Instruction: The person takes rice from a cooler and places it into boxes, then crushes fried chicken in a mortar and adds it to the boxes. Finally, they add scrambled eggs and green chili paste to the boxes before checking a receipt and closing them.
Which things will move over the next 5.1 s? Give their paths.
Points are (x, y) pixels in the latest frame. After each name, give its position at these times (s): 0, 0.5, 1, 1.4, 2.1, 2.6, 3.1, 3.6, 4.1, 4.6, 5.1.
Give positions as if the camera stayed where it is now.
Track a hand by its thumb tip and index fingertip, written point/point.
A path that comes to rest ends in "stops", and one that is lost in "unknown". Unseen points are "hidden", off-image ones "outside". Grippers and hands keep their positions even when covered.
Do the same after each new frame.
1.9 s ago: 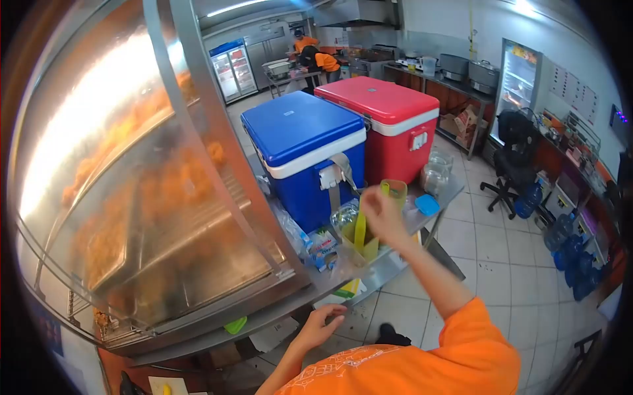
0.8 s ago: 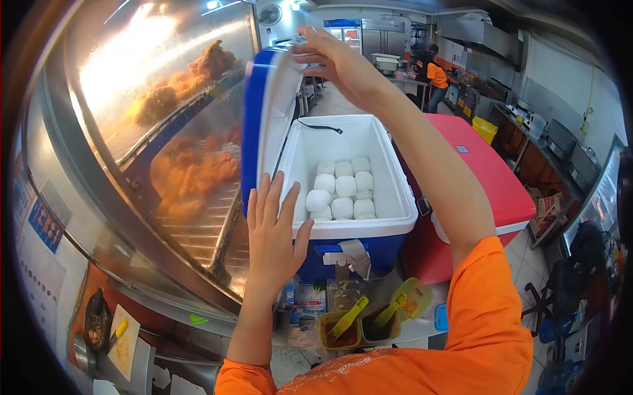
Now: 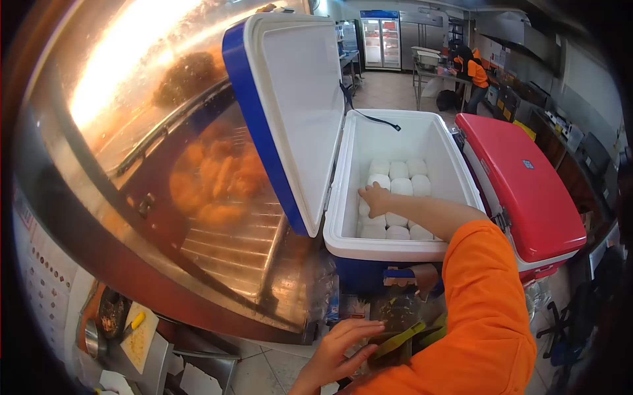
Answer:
blue cooler lid: (287, 118) (287, 118) (287, 118) (287, 118) (287, 118) (281, 147) (409, 187) hidden hidden hidden hidden
white wrapped rice ball: (367, 206) (344, 298) (345, 351) (335, 355) (319, 379) outside outside outside hidden hidden outside
white wrapped rice ball: hidden hidden (369, 217) (371, 216) (354, 344) outside outside hidden hidden outside outside
left hand: (376, 350)/(382, 327) (296, 311)/(346, 271) (334, 359)/(339, 339) (315, 360)/(333, 341) outside/(318, 359) outside outside unknown
right hand: (371, 218)/(361, 194) (378, 233)/(347, 209) (373, 234)/(366, 224) (368, 228)/(362, 220) (337, 298)/(346, 263) (232, 64)/(235, 19) (536, 133)/(545, 112) unknown

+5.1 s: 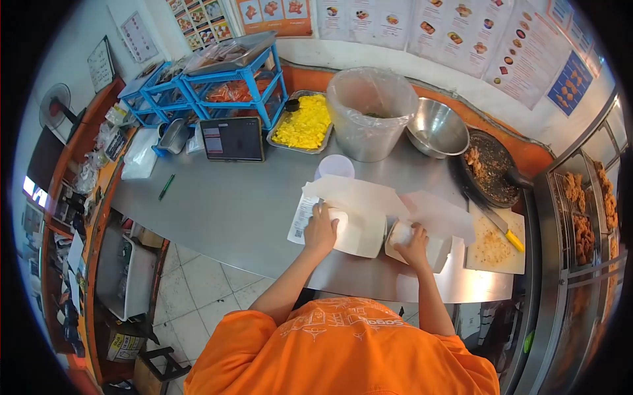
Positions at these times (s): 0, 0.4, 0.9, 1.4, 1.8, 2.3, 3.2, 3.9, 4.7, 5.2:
left hand: (339, 223)/(324, 209) (343, 232)/(333, 215) (197, 143)/(202, 146) (189, 158)/(189, 157) (229, 238)/(232, 234) (235, 253)/(237, 234) (262, 264)/(271, 251) (250, 239)/(244, 235) (261, 262)/(257, 259) (264, 257)/(264, 251)
right hand: (395, 246)/(414, 225) (388, 251)/(405, 227) (429, 257)/(435, 251) (379, 248)/(380, 243) (242, 236)/(245, 220) (231, 243)/(227, 231) (253, 232)/(259, 219) (286, 205)/(252, 191) (266, 225)/(274, 214) (263, 241)/(260, 229)

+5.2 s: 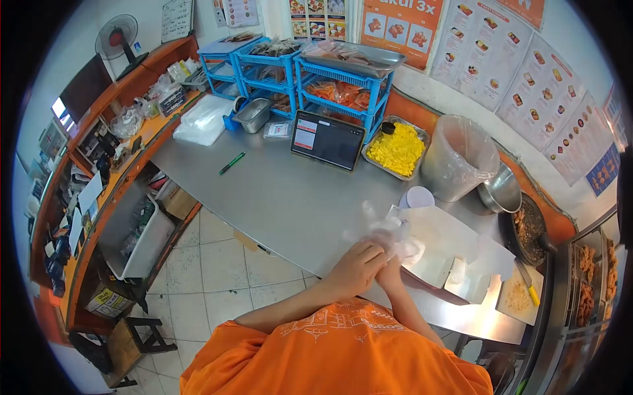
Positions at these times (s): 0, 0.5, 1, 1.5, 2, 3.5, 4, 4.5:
left hand: (378, 268)/(383, 262) (387, 270)/(388, 262) (398, 288)/(396, 285) (435, 386)/(439, 385) outside (506, 301)/(505, 301) (510, 304)/(509, 304) (503, 314)/(500, 314)
right hand: (365, 251)/(367, 239) (406, 226)/(382, 215) (458, 271)/(425, 239) (493, 369)/(502, 343) outside/(533, 383) unknown

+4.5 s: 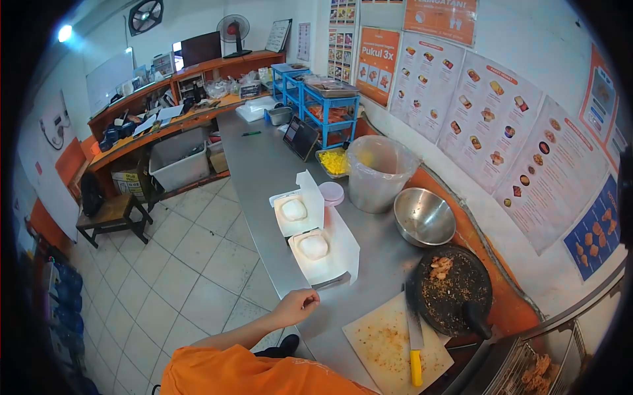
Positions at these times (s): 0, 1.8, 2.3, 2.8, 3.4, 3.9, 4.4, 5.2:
black stone pestle: (477, 320) (477, 320) (477, 320) (477, 320) (477, 320) (477, 320) (478, 309) (462, 326)
left hand: (318, 304)/(317, 303) (341, 333)/(345, 312) unknown

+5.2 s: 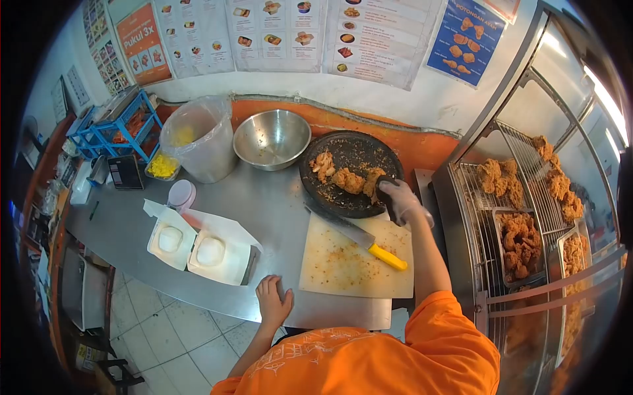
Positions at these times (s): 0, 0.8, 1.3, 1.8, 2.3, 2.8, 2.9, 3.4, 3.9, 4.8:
black stone pestle: (389, 197) (376, 176) (366, 179) (372, 167) (380, 164) (375, 165) (383, 154) (394, 161) stops
right hand: (382, 188)/(396, 179) (374, 187)/(386, 165) (367, 187)/(376, 168) (371, 178)/(381, 158) (381, 173)/(389, 154) (376, 171)/(382, 161) (379, 168)/(385, 157) (380, 173)/(385, 164) (357, 169)/(372, 169) (353, 197)/(366, 173)

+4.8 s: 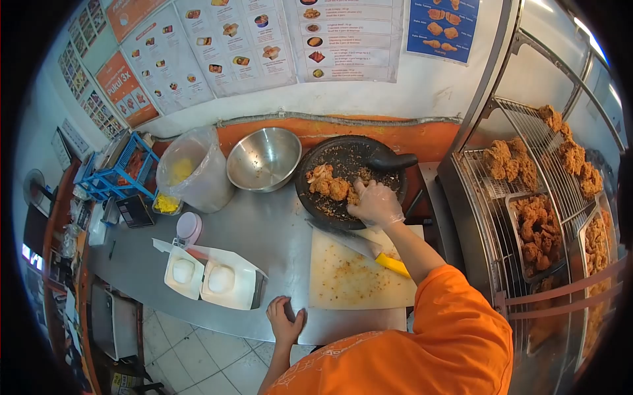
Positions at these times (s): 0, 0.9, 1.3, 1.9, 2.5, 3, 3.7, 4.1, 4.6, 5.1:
fried chicken piece: (360, 196) (359, 197) (325, 178) (183, 280) (190, 285) (197, 278) stops
black stone pestle: (391, 161) (391, 161) (391, 161) (391, 161) (391, 161) (391, 161) (391, 161) (381, 162) (389, 117) (362, 155)
left hand: (301, 313)/(288, 301) (302, 312)/(290, 301) (239, 317)/(228, 307) (187, 292)/(176, 283) (187, 290)/(182, 281) (187, 298)/(177, 295) (217, 298)/(201, 299) (219, 299)/(201, 299) stops
right hand: (351, 209)/(362, 180) (355, 204)/(363, 189) (319, 176)/(324, 167) (186, 284)/(176, 274) (187, 275)/(188, 269) (229, 242)/(222, 221) (366, 165)/(378, 154) (372, 165)/(386, 155) (383, 146)/(376, 107) (348, 173)/(348, 151)

